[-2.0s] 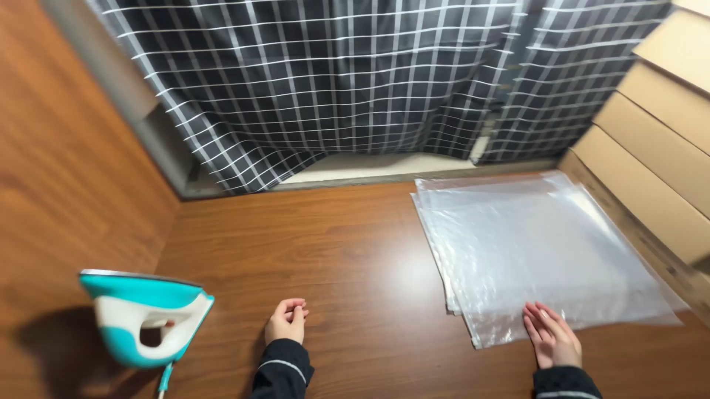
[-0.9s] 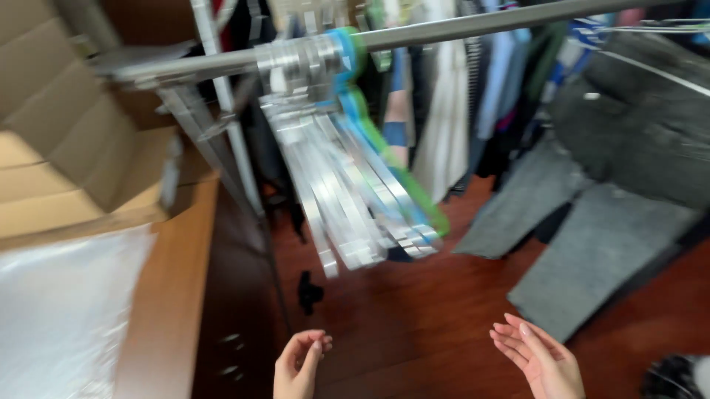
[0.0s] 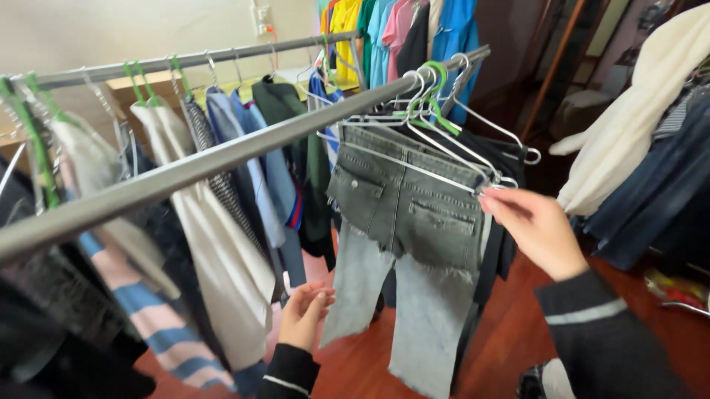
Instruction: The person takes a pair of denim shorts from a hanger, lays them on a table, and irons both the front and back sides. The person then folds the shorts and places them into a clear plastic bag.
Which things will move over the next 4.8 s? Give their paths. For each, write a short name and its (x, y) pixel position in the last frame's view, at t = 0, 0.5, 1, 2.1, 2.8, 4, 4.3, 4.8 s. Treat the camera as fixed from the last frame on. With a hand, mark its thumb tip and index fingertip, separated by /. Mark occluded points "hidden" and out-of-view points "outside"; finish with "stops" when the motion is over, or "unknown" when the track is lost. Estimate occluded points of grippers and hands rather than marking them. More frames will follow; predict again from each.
grey denim shorts: (408, 202) (408, 204) (412, 214) outside outside outside outside outside
silver metal hanger: (416, 144) (409, 149) (414, 178) (298, 320) outside outside outside outside
left hand: (321, 294)/(322, 289) (330, 212)/(334, 209) (414, 237)/(415, 236) outside outside outside outside outside
right hand: (488, 204)/(481, 192) (423, 148)/(424, 156) (429, 183)/(418, 182) (287, 325)/(289, 328) outside outside outside outside

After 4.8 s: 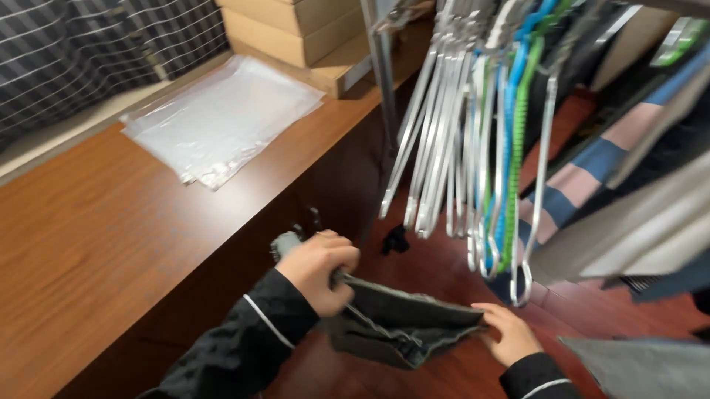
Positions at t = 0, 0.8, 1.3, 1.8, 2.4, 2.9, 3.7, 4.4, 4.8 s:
grey denim shorts: (388, 327) (296, 336) (152, 254) (152, 223) (141, 218) (148, 223) stops
left hand: (335, 286)/(335, 277) (206, 392)/outside (21, 310)/outside (23, 236)/(15, 222) (172, 278)/(157, 251) (161, 201)/(144, 189) (156, 200)/(116, 183) (69, 358)/(30, 374) outside
right hand: (479, 331)/(472, 318) (357, 259)/(357, 252) (237, 171)/(235, 145) (165, 139)/(162, 113) (129, 202)/(114, 187) (228, 269)/(216, 270) (235, 225)/(216, 218) (119, 221)/(105, 205) (134, 222)/(113, 208)

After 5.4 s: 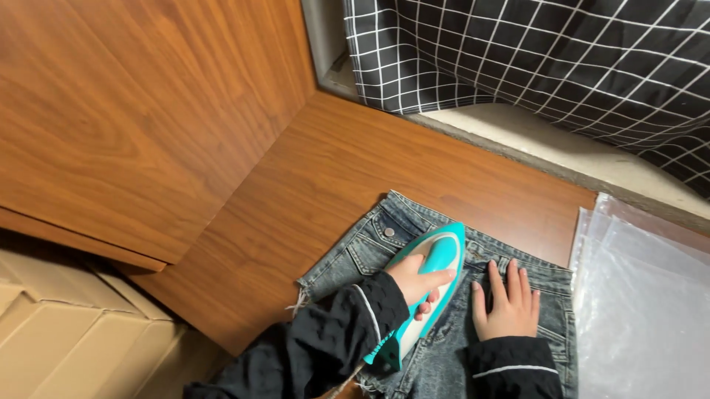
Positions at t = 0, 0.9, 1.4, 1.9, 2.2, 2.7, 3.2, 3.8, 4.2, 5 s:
teal and white iron: (422, 290) (329, 251) (372, 271) (333, 315) (357, 326) (281, 286) (289, 293) (334, 370) (402, 309) (500, 352)
left hand: (454, 270)/(440, 277) (313, 230)/(315, 228) (322, 282)/(343, 269) (338, 285)/(348, 280) (413, 354)/(415, 374) (320, 294)/(322, 299) (320, 266)/(339, 243) (321, 289)/(334, 253) (401, 309)/(414, 269) (513, 386)/(520, 374)
right hand: (477, 287)/(493, 264) (319, 232)/(357, 228) (407, 259)/(404, 271) (372, 320)/(361, 342) (475, 365)/(456, 350) (420, 345)/(439, 339) (319, 290)/(313, 306) (380, 387)/(380, 397) (424, 291)/(429, 293) outside/(534, 393)

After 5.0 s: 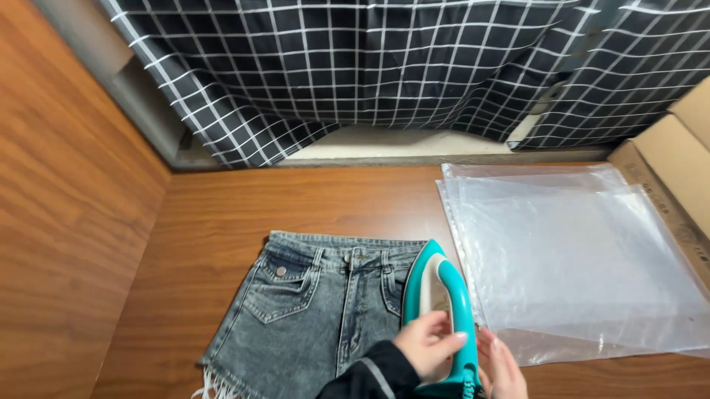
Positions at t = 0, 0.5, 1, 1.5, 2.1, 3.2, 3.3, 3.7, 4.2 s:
teal and white iron: (440, 316) (365, 320) (325, 339) outside outside outside outside outside outside
left hand: (464, 337)/(465, 324) (393, 320)/(395, 322) (322, 369)/(315, 333) (320, 374)/(312, 338) (450, 388)/(431, 342) (326, 356)/(326, 337) (349, 360)/(340, 332) (361, 356)/(345, 316) (346, 358)/(350, 319)
right hand: (495, 341)/(481, 332) (464, 361)/(458, 344) (335, 317)/(342, 307) outside/(399, 381) (513, 366)/(492, 347) (382, 393)/(383, 375) outside/(447, 387) outside outside

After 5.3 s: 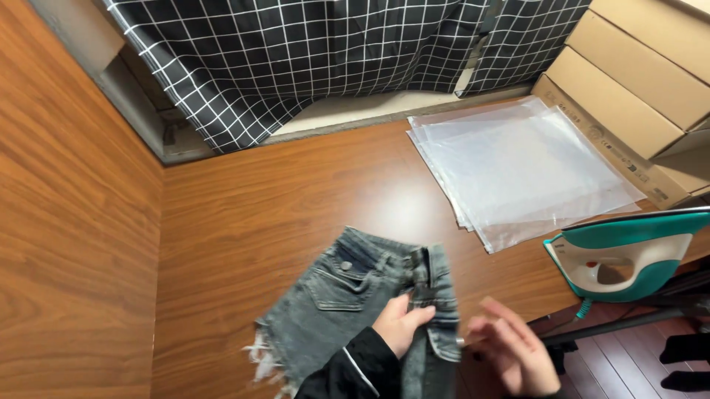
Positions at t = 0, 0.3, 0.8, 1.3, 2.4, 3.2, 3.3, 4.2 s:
grey denim shorts: (361, 316) (448, 302) (364, 291) (352, 259) stops
teal and white iron: (623, 257) (623, 257) (623, 257) (623, 257) (377, 247) (434, 239) (435, 233) (363, 238)
left hand: (434, 309)/(441, 300) (398, 252)/(406, 245) (263, 269)/(259, 260) (369, 268)/(363, 239) (341, 255)/(328, 236) (427, 254)/(419, 242) (464, 262)/(456, 250) (358, 306)/(342, 276)
right hand: (499, 326)/(486, 304) (536, 295)/(520, 282) (442, 213)/(445, 196) (484, 327)/(478, 319) (370, 232)/(376, 252) (454, 226)/(446, 222) (468, 238)/(455, 235) (366, 248)/(367, 221)

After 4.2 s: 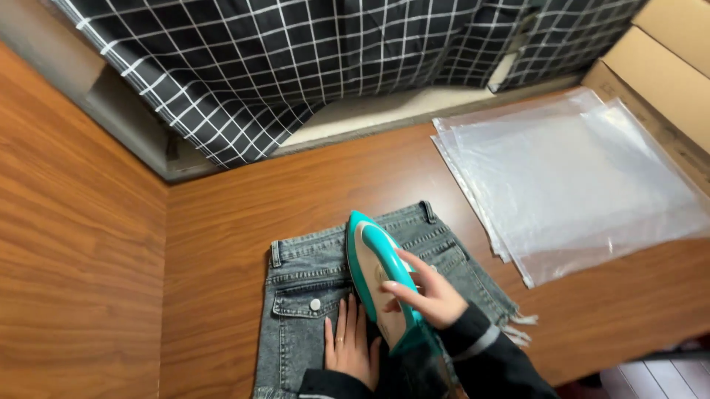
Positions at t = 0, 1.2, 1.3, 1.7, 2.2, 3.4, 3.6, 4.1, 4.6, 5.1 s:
teal and white iron: (386, 286) (489, 314) (489, 312) (438, 333) (381, 317) (251, 308) (308, 294) (344, 331) (352, 346) (316, 364)
left hand: (380, 337)/(362, 304) (494, 321)/(476, 290) (534, 320)/(525, 309) (488, 345)/(483, 334) (398, 303)/(406, 298) (240, 310)/(251, 301) (301, 311)/(294, 289) (302, 310)/(295, 291) (389, 352)/(389, 341) (364, 386)/(362, 373)
right hand: (390, 288)/(391, 250) (563, 298)/(530, 288) (541, 290)/(508, 286) (513, 306)/(502, 302) (493, 312)/(519, 291) (249, 278)/(261, 285) (304, 264)/(314, 267) (365, 314)/(367, 321) (443, 303)/(426, 304) (421, 306)/(419, 308)

